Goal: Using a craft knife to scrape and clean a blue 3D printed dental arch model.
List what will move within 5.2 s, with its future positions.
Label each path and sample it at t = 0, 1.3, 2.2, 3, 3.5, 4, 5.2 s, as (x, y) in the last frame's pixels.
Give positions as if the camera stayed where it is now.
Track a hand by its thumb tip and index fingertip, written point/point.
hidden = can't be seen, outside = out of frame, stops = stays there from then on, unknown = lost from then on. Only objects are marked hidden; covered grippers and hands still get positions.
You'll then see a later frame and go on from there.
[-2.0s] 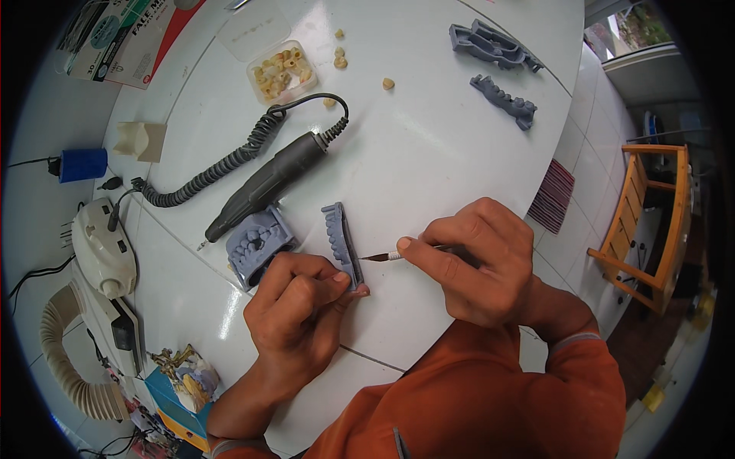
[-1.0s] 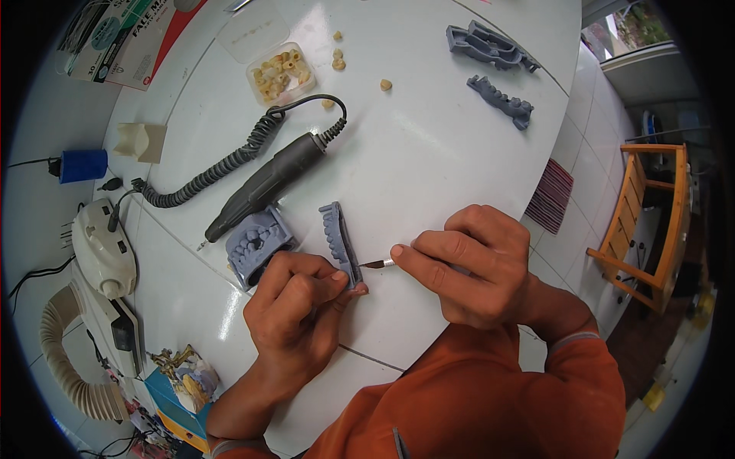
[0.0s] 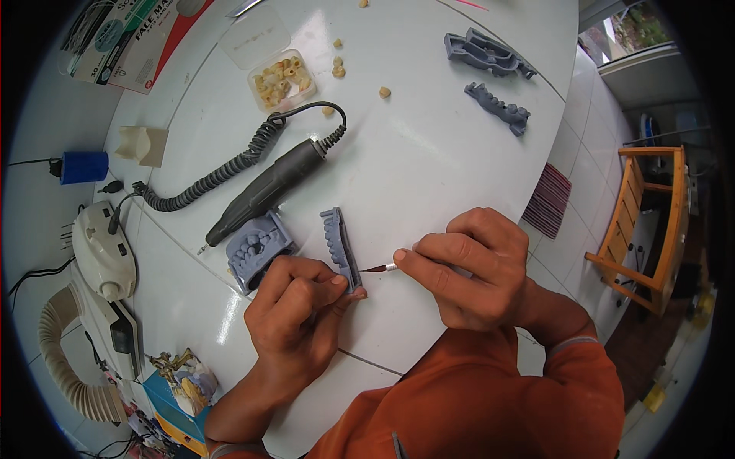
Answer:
blue 3D printed half-arch dental model: (340, 247) (355, 237) (351, 241) (370, 248) (373, 248) (374, 248) hidden
silver craft knife: (394, 266) (411, 246) (446, 220) (474, 310) (469, 298) (468, 299) (466, 324)
left hand: (352, 288)/(332, 295) (349, 281)/(342, 252) (363, 282)/(331, 267) (381, 293)/(350, 277) stops
right hand: (433, 264)/(409, 254) (436, 241)/(414, 229) (461, 235)/(455, 229) (440, 338)/(439, 286) (428, 307)/(413, 283) (424, 304)/(411, 285) (428, 308)/(404, 300)

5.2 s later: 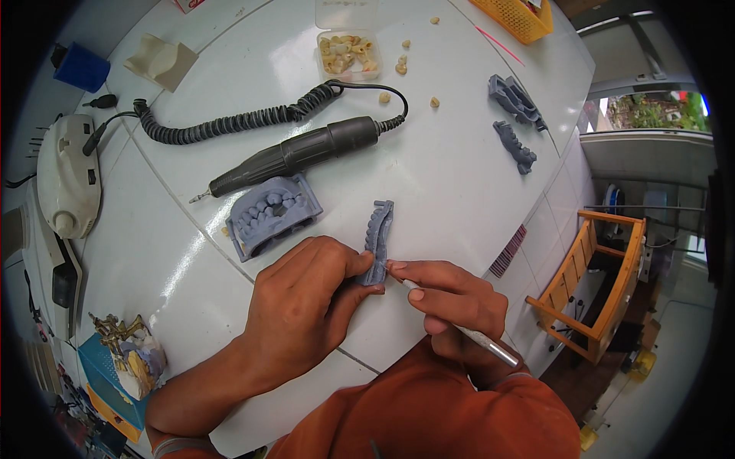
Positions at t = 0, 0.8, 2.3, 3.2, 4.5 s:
silver craft knife: (457, 325) (458, 333) (451, 337) (454, 318) (443, 319)
right hand: (416, 308)/(407, 294) (422, 334)/(412, 300) (411, 331)/(404, 305) (402, 321)/(410, 290) (404, 306)/(412, 295)

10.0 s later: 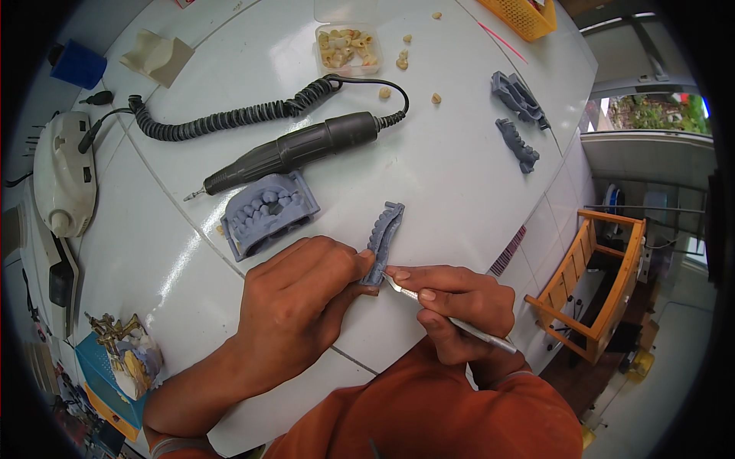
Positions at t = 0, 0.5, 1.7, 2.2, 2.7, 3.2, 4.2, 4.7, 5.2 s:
blue 3D printed half-arch dental model: (384, 242) hidden (340, 242) (352, 233) (362, 222) (364, 224) (358, 239) stops
silver craft knife: (452, 319) (453, 319) (481, 253) (475, 236) (474, 243) (417, 219) (396, 234) stops
right hand: (409, 314)/(419, 301) (411, 312)/(419, 302) (488, 260)/(477, 205) (457, 272)/(452, 249) (475, 244)/(479, 239) (451, 237)/(431, 231) (421, 244)/(412, 234) (422, 245)/(413, 236) (429, 242)/(412, 236)

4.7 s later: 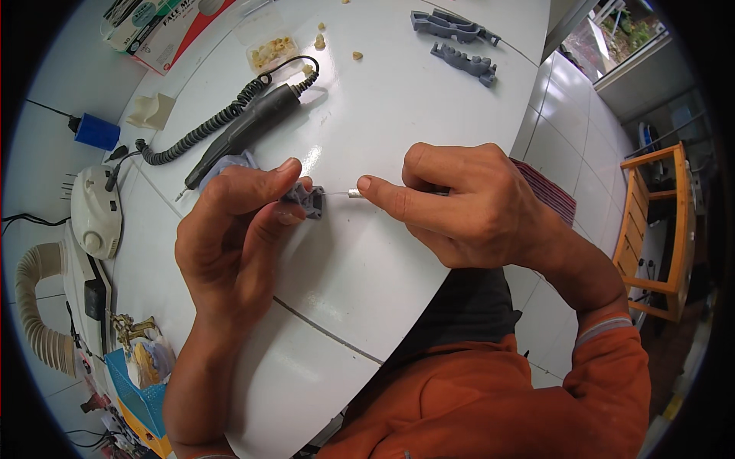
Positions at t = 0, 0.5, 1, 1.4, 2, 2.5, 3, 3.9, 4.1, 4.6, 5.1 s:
silver craft knife: (359, 194) (359, 191) (360, 187) (358, 187) (360, 187) (375, 183) (398, 150) (389, 218) (383, 224) stops
left hand: (282, 203)/(292, 167) (277, 202)/(292, 166) (274, 203)/(292, 166) (280, 206)/(290, 173) (279, 205)/(291, 172) (320, 223)/(283, 150) (307, 216)/(326, 135) (334, 238)/(275, 117) (332, 238)/(274, 121) (339, 240)/(275, 114) (335, 236)/(280, 114)
right hand: (398, 200)/(380, 191) (405, 196)/(379, 191) (407, 187)/(367, 178) (406, 185)/(365, 179) (408, 187)/(365, 179) (412, 184)/(397, 181) (415, 160)/(395, 139) (408, 227)/(395, 204) (408, 231)/(386, 210) (415, 233)/(386, 214) (409, 231)/(382, 213)

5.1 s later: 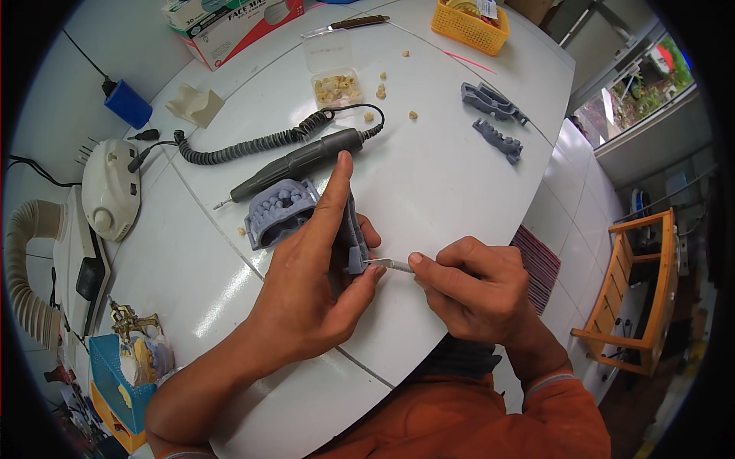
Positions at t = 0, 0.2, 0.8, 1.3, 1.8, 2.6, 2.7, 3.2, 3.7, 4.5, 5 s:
left hand: (365, 272)/(343, 152) (367, 272)/(344, 152) (368, 271)/(360, 171) (363, 271)/(357, 169) (366, 274)/(358, 169) (369, 279)/(363, 167) (370, 281)/(359, 167) (371, 281)/(363, 170) (368, 278)/(363, 173) (368, 278)/(362, 171) (371, 278)/(366, 179)

